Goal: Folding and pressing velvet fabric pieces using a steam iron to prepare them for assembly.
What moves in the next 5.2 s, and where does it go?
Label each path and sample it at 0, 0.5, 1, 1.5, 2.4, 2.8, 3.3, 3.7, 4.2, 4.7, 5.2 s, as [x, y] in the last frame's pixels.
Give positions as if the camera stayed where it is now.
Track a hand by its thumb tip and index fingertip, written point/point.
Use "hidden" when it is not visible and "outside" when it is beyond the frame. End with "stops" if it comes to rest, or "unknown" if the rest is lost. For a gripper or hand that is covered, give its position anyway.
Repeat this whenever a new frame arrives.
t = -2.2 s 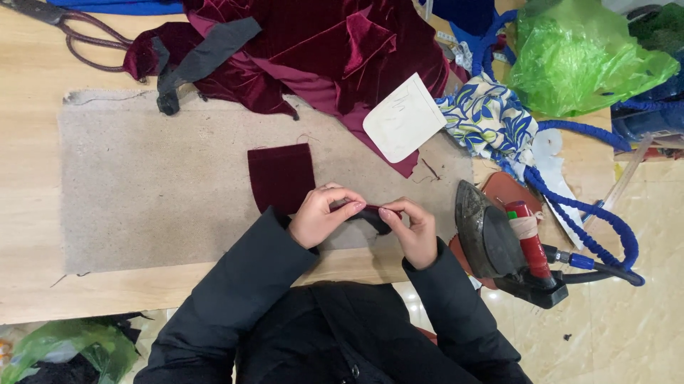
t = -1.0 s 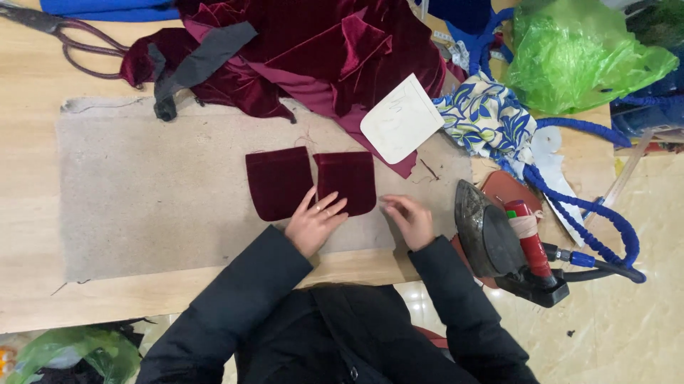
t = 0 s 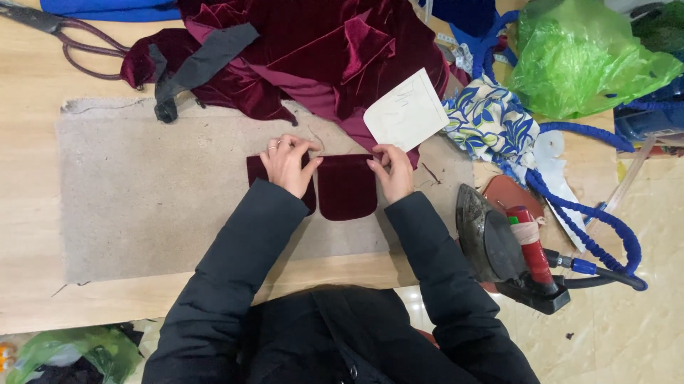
burgundy velvet pocket piece: [267, 176] [267, 176] [267, 176] [267, 176] [293, 185] [265, 182] [253, 184] stops
blue floral cloth: [492, 123] [492, 123] [492, 123] [492, 123] [492, 123] [492, 123] [492, 123] [493, 126] [571, 194] [398, 262] [365, 316]
left hand: [319, 162]/[315, 153] [367, 193]/[379, 172] [372, 200]/[382, 173] [337, 238]/[335, 194] [300, 164]/[283, 142] [247, 159]/[236, 142] [323, 164]/[313, 156] [362, 220]/[366, 184] [399, 259]/[399, 216] [364, 303]/[368, 298] [304, 308]/[304, 300]
right hand: [368, 161]/[373, 150] [373, 205]/[379, 205] [385, 207]/[387, 191] [364, 238]/[371, 198] [374, 195]/[386, 160] [375, 205]/[385, 171] [370, 200]/[381, 165] [467, 104]/[467, 99] [663, 212]/[637, 226] [376, 302]/[377, 290] [438, 305]/[434, 303]

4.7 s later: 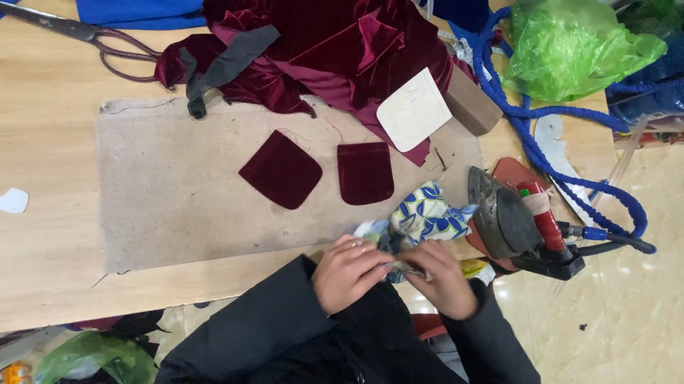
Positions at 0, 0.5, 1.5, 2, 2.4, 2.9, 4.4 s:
burgundy velvet pocket piece: [281, 170] [281, 170] [281, 170] [281, 170] [276, 169] [257, 164] [257, 164]
blue floral cloth: [419, 226] [389, 285] [377, 226] [358, 235] stops
steam iron with red handle: [519, 222] [519, 222] [502, 222] [386, 207] [393, 208] [379, 205] [388, 205]
left hand: [390, 266]/[392, 263] [332, 279]/[331, 273] [326, 204]/[323, 208] [265, 173]/[257, 166] [251, 172]/[241, 171] [179, 196]/[171, 191] [181, 198]/[174, 197]
right hand: [399, 271]/[399, 260] [458, 272]/[452, 271] [507, 204]/[524, 181] [382, 218]/[385, 195] [393, 219]/[396, 197] [377, 218]/[379, 195] [385, 218]/[396, 196]

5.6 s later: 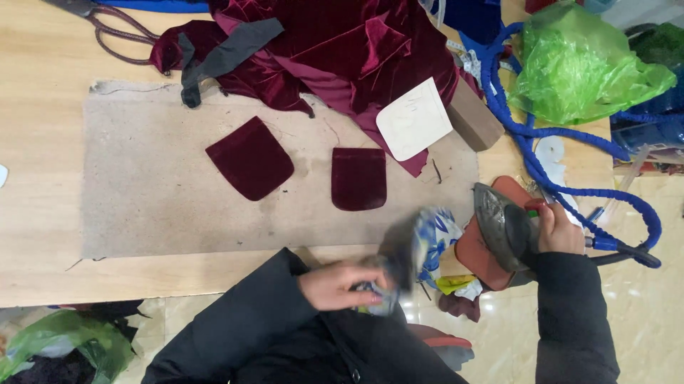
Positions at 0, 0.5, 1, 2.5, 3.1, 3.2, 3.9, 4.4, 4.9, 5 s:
burgundy velvet pocket piece: [250, 159] [250, 159] [250, 159] [244, 153] [260, 181] [260, 181] [258, 186] [255, 195] stops
blue floral cloth: [411, 256] [232, 279] [51, 202] [72, 196] stops
left hand: [377, 295]/[380, 293] [168, 295]/[166, 271] [134, 145]/[77, 121] [283, 174]/[289, 163] [337, 237]/[341, 208] [345, 240]/[349, 206] [264, 221]/[255, 202] [233, 246]/[232, 236] [334, 211]/[340, 204] [340, 202]/[342, 199]
right hand: [546, 206]/[544, 212] [536, 195]/[561, 185] [345, 218]/[348, 183] [415, 202]/[415, 196] [395, 212]/[395, 197] [387, 214]/[387, 194] [371, 201]/[372, 182] [381, 194]/[383, 179] [381, 209]/[378, 193] [380, 204]/[373, 192]

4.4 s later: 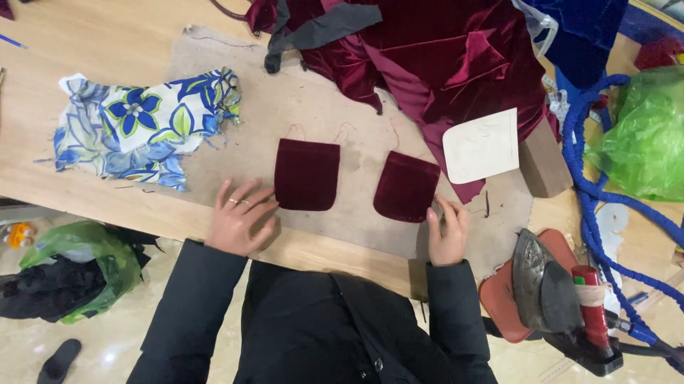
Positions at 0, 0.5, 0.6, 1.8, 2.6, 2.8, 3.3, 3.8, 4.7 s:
burgundy velvet pocket piece: [406, 187] [409, 186] [410, 187] [406, 202] stops
cardboard pocket template: [481, 146] [481, 146] [481, 146] [481, 146] [480, 148] [422, 189] [400, 211] [402, 209] [428, 206]
left hand: [276, 216]/[278, 206] [379, 212]/[387, 206] [386, 204]/[389, 202] [384, 200]/[391, 177] [373, 244]/[383, 207] [373, 246]/[381, 208] [360, 227]/[367, 215] [368, 235]/[378, 210] [370, 233]/[379, 205]
right hand: [431, 210]/[438, 195] [425, 224]/[428, 208] [426, 219]/[424, 205] [402, 209]/[408, 188] [495, 170]/[503, 172] [445, 227]/[439, 216] [405, 251]/[401, 237] [399, 249]/[399, 234] [451, 247]/[448, 230]

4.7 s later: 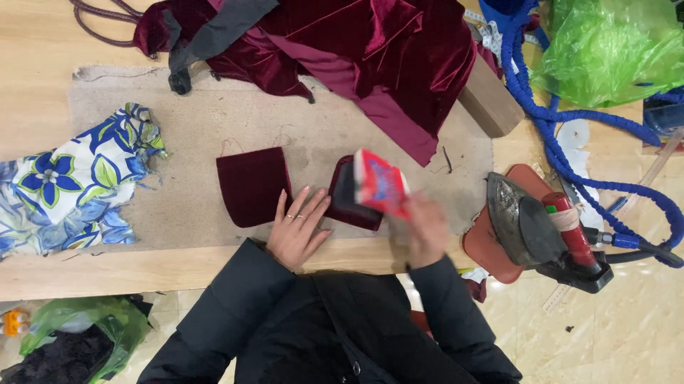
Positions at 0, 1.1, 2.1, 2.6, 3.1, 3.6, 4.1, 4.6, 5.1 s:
burgundy velvet pocket piece: [352, 194] [352, 194] [352, 194] [349, 195] [276, 115] [203, 75] stops
burgundy velvet pocket piece: [254, 186] [254, 186] [250, 192] [251, 185] [263, 188] [275, 185] [315, 211] [294, 209] [249, 222]
cardboard pocket template: [382, 185] [452, 144] [468, 154] stops
large burgundy velvet fabric: [358, 47] [358, 47] [358, 47] [358, 47] [358, 47] [358, 47] [356, 33] [355, 33] [337, 77]
left hand: [332, 229]/[331, 199] [232, 219]/[208, 200] [239, 212]/[229, 216] [279, 204]/[271, 196] [252, 192]/[227, 172] [266, 177]/[253, 171] [298, 207]/[301, 199] [276, 207]/[288, 190] [216, 225]/[227, 197]
right hand: [414, 220]/[406, 204] [434, 166]/[457, 145] [247, 173]/[238, 156] [346, 158]/[345, 136] [298, 108]/[294, 80] [405, 152]/[419, 125] [387, 124]/[394, 115] [399, 101]/[427, 79] [304, 227]/[294, 226]

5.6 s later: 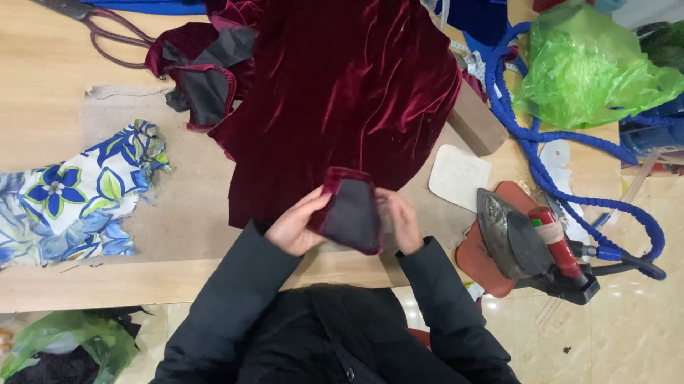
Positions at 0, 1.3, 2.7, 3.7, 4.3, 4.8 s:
burgundy velvet pocket piece: [348, 211] [332, 203] stops
steam iron with red handle: [530, 243] [530, 243] [530, 243] [530, 243] [516, 234] [403, 188]
left hand: [328, 192]/[336, 179] [311, 189]/[306, 177] [349, 180]/[344, 181] [342, 204]/[347, 183] [341, 206]/[345, 184] [342, 207]/[342, 187]
right hand: [386, 198]/[373, 190] [415, 173]/[421, 176] [361, 225]/[354, 206] [398, 224]/[400, 202] [521, 221]/[533, 206] [397, 189]/[409, 172]

